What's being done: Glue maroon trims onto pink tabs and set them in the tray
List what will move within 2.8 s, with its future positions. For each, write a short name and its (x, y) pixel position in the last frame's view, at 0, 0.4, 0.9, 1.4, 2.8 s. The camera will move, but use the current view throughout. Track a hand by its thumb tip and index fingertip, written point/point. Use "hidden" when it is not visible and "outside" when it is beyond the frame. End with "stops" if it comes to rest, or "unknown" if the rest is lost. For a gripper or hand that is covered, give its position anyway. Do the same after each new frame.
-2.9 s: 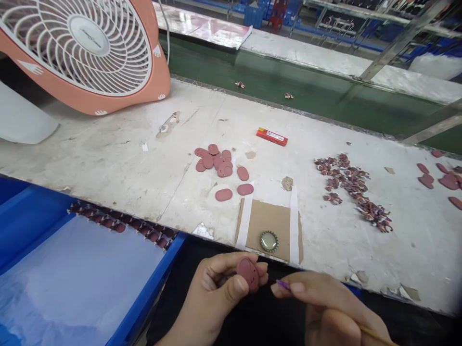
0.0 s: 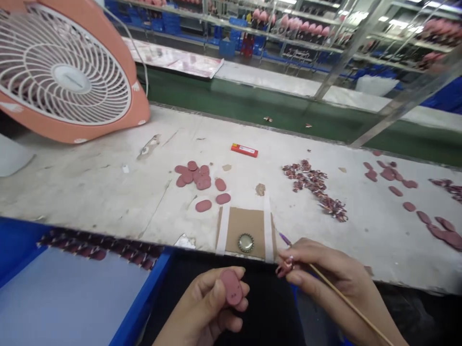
wooden glue applicator with purple tip: (332, 287) (293, 307) (283, 313) (279, 316) (279, 343)
pink oval tab: hidden (233, 300) (231, 298) (230, 298) (230, 318)
maroon trim with metal fittings: (284, 267) (247, 291) (236, 297) (234, 300) (236, 328)
right hand: (286, 265)/(279, 258) (249, 293)/(244, 288) (242, 296)/(236, 303) (241, 301)/(234, 307) (249, 335)/outside

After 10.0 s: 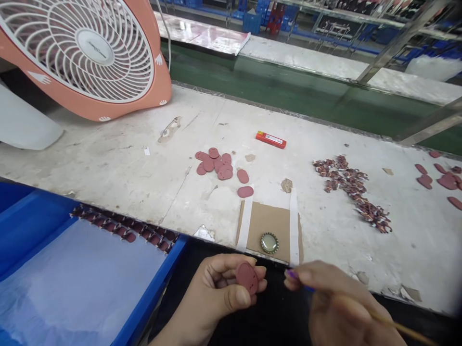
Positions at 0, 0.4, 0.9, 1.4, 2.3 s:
wooden glue applicator with purple tip: (357, 308) (366, 293) (365, 288) (364, 284) (349, 316)
left hand: (259, 294)/(252, 266) (260, 291)/(253, 264) (267, 304)/(256, 267) (260, 290)/(253, 262) (268, 296)/(258, 266)

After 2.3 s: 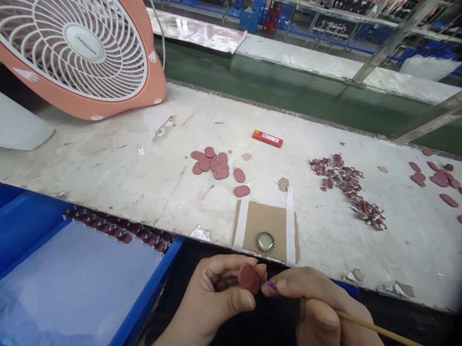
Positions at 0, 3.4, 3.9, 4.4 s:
wooden glue applicator with purple tip: (343, 315) (379, 249) outside hidden
pink oval tab: (249, 280) hidden hidden (252, 329)
maroon trim with metal fittings: hidden (367, 221) (369, 239) hidden
right hand: (314, 309)/(278, 295) (363, 215)/(371, 218) (379, 243)/(357, 233) unknown

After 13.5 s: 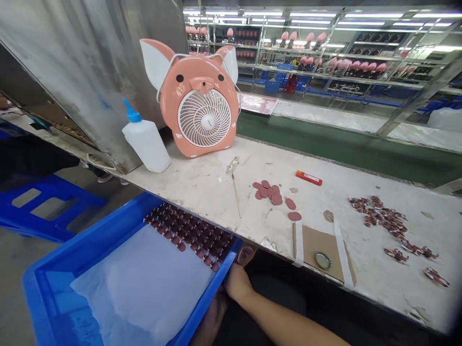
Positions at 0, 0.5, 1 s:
wooden glue applicator with purple tip: (236, 194) (233, 189) (226, 175)
blue plastic tray with white liner: (137, 279) (140, 269) (140, 269)
right hand: (213, 274)/(218, 265) (237, 220)/(237, 215) (241, 178)/(241, 170)

